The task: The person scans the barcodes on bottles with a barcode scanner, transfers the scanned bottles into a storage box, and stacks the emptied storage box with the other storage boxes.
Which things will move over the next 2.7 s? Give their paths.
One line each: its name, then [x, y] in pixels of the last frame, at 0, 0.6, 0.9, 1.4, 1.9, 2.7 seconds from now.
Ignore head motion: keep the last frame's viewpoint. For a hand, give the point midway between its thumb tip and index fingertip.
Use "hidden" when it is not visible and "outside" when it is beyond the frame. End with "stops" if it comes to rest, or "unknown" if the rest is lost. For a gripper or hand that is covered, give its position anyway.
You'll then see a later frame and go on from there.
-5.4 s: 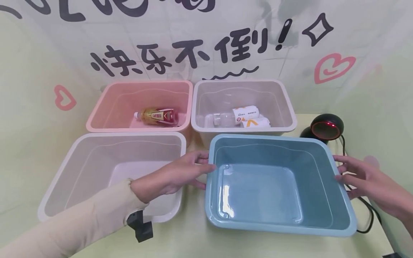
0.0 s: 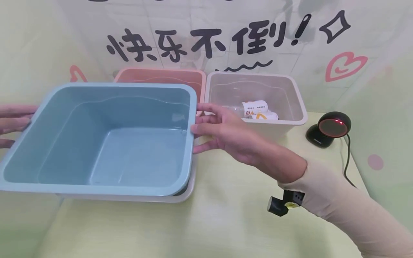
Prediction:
blue plastic storage box: [111, 139] [116, 146] [118, 147] [121, 150] [127, 155] [127, 155]
right hand: [186, 118] [190, 129] [190, 130] [193, 134] [210, 136] [239, 137]

